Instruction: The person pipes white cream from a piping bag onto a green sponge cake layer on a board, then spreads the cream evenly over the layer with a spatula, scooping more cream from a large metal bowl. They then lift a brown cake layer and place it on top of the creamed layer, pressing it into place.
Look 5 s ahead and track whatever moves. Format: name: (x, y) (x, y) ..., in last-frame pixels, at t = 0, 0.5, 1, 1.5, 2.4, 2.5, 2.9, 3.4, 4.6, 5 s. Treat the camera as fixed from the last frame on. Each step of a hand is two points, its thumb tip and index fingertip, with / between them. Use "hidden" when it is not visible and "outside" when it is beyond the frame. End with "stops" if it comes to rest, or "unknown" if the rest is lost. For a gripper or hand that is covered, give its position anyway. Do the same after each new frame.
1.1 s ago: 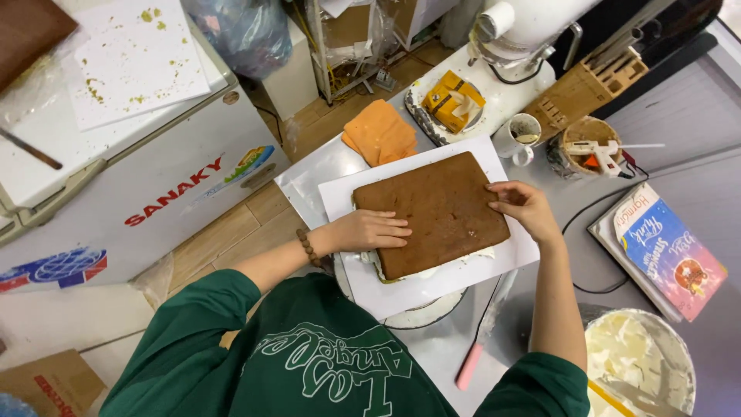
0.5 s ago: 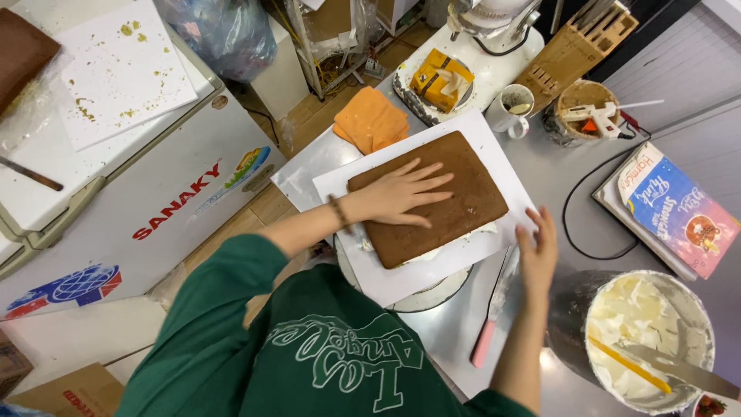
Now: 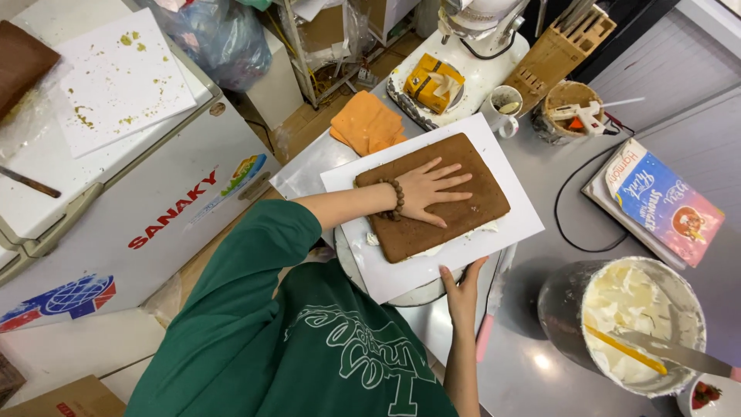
brown rectangular cake layer: (432, 197) (429, 199) (419, 194) (411, 198) (403, 214) (406, 219) (410, 209) (409, 210) (375, 236) (411, 240)
white rectangular cake board: (432, 207) (426, 211) (417, 206) (411, 209) (394, 221) (397, 224) (407, 212) (407, 216) (366, 236) (402, 244)
left hand: (442, 227)/(469, 195) (315, 189)/(358, 106) (448, 203)/(469, 173) (457, 202)/(478, 174) (297, 165)/(320, 141) (302, 160)/(315, 150) (325, 163)/(322, 167) (220, 157)/(224, 157) (294, 230)/(306, 233) (332, 250)/(342, 249)
right hand: (443, 268)/(486, 255) (444, 268)/(483, 243) (453, 250)/(481, 228) (452, 248)/(475, 228) (462, 207)/(477, 193) (463, 217)/(475, 202) (458, 278)/(468, 270) (462, 330)/(470, 326) (429, 311)/(424, 304) (433, 296)/(424, 299)

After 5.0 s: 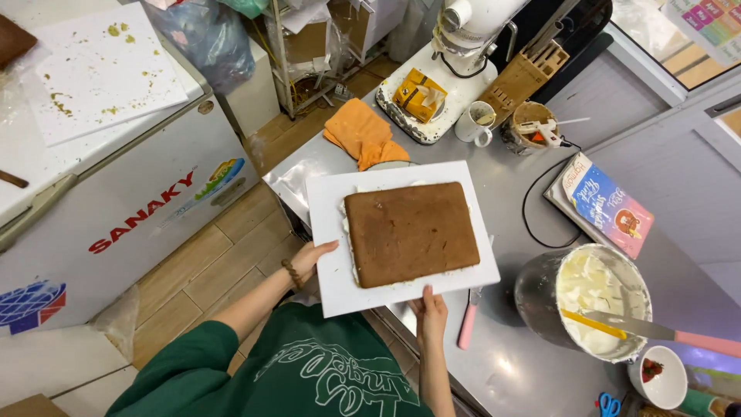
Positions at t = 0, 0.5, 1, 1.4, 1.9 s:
brown rectangular cake layer: (412, 233) (442, 205) (445, 197) (448, 201) (451, 196)
white rectangular cake board: (403, 237) (431, 214) (430, 208) (431, 212) (432, 205)
pink-handled metal spatula: (475, 297) (482, 293) (474, 297) (553, 327) (640, 320)
left hand: (337, 242)/(344, 243) (396, 248)/(388, 217) (451, 267)/(452, 223) (451, 257)/(439, 251) (439, 273)/(456, 254)
right hand: (430, 288)/(422, 291) (458, 303)/(494, 289) (456, 314)/(480, 295) (564, 366)/(570, 345) (650, 320)/(643, 316)

